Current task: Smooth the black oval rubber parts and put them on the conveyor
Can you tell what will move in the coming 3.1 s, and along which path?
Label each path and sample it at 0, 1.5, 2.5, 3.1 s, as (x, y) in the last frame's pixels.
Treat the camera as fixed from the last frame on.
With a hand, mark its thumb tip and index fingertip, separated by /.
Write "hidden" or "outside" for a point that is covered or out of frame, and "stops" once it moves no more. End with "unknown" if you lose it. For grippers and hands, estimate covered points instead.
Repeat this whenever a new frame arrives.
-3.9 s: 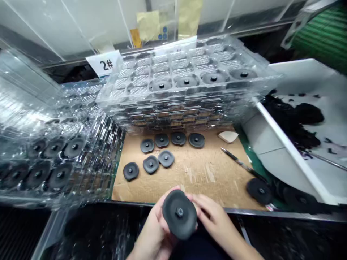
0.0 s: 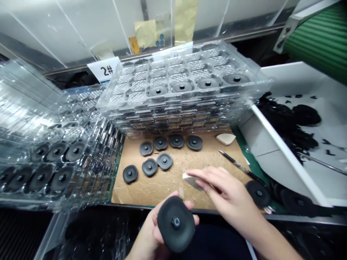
black oval rubber part: (176, 223) hidden (168, 221) (175, 218)
cream triangular sponge pad: (192, 181) (174, 205) (203, 169) (203, 169)
right hand: (197, 185)/(183, 180) (193, 207)/(175, 204) (212, 204)/(213, 179) (203, 199)/(199, 200)

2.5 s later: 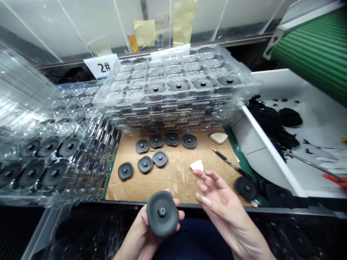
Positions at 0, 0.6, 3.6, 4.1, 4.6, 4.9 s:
black oval rubber part: (162, 213) (170, 210) hidden hidden hidden hidden
black oval rubber part: hidden hidden hidden hidden (246, 157) (180, 197)
left hand: (146, 210)/(166, 192) (168, 224)/(150, 181) unknown
right hand: (204, 196)/(206, 173) (196, 194)/(192, 195) (194, 191)/(184, 183) (270, 114)/(271, 106) (263, 154)/(258, 171) (189, 195)/(181, 217)

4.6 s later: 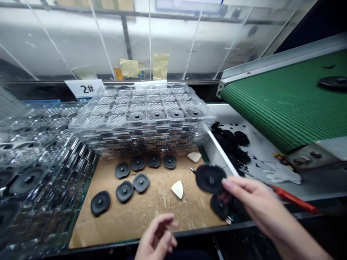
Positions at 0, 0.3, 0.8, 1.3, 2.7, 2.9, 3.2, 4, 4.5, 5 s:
black oval rubber part: (210, 178) (157, 228) (117, 230) (126, 228) hidden (139, 245) (137, 238) (143, 241) (137, 235) (137, 239)
cream triangular sponge pad: (177, 189) (177, 189) (174, 193) (166, 216) (142, 232) (153, 211) (166, 227) (159, 235) (166, 231) (169, 210)
right hand: (220, 176)/(220, 191) (166, 225)/(160, 253) (173, 193)/(173, 185) (166, 210)/(161, 203) (139, 249)/(124, 252) (158, 216)/(143, 215) (169, 222)/(163, 215) (161, 241)/(146, 238) (170, 220)/(163, 215) (167, 234)/(157, 219)

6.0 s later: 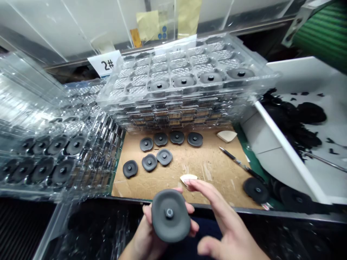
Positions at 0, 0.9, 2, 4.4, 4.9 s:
black oval rubber part: (170, 215) (203, 214) (257, 189) stops
black oval rubber part: (195, 139) (195, 139) (195, 139) (178, 223) (174, 201)
cream triangular sponge pad: (188, 181) (188, 181) (188, 181) (158, 201) (196, 185)
left hand: (147, 205)/(176, 189) (179, 195)/(198, 209) (184, 203)/(190, 207) (176, 203)/(184, 191) (161, 204)/(169, 181)
right hand: (194, 240)/(191, 183) (203, 231)/(209, 190) (217, 171)/(218, 158) (178, 199)/(162, 199) (194, 190)/(185, 176)

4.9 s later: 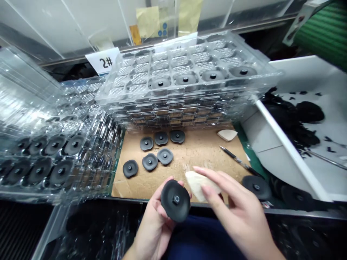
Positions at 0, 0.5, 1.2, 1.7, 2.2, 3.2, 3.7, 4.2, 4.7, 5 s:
black oval rubber part: (176, 201) (172, 212) (179, 222) (175, 214) (173, 208) (176, 209) (171, 215) (167, 211) (165, 208) (179, 208)
cream triangular sponge pad: (200, 185) (172, 232) (192, 198) (184, 199) (175, 189) (193, 226) (191, 188) (171, 198) (186, 183) (186, 183)
left hand: (164, 205)/(171, 181) (167, 217)/(173, 189) (167, 217)/(183, 196) unknown
right hand: (197, 190)/(188, 176) (186, 227)/(169, 225) (200, 191)/(192, 185) (188, 216)/(173, 214) (192, 193)/(175, 191) (202, 221)/(183, 215) (196, 187)/(185, 178) (194, 208)/(176, 201) (197, 182)/(188, 174) (201, 203)/(194, 188)

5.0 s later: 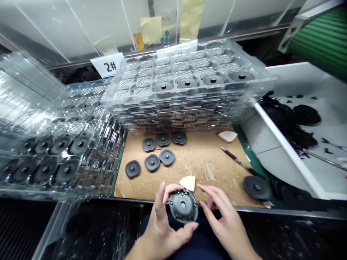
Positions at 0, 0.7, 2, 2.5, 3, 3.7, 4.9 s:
black oval rubber part: (183, 206) (166, 182) (140, 89) stops
black oval rubber part: hidden hidden hidden outside (279, 113) (165, 190) (188, 211)
cream triangular sponge pad: (188, 183) (188, 183) (188, 183) (188, 183) (188, 183) (186, 178) (196, 170)
left hand: (187, 220)/(161, 184) (158, 186)/(161, 188) (169, 187)/(171, 178) (170, 186)/(173, 179) unknown
right hand: (204, 202)/(197, 187) (198, 188)/(200, 204) outside outside unknown

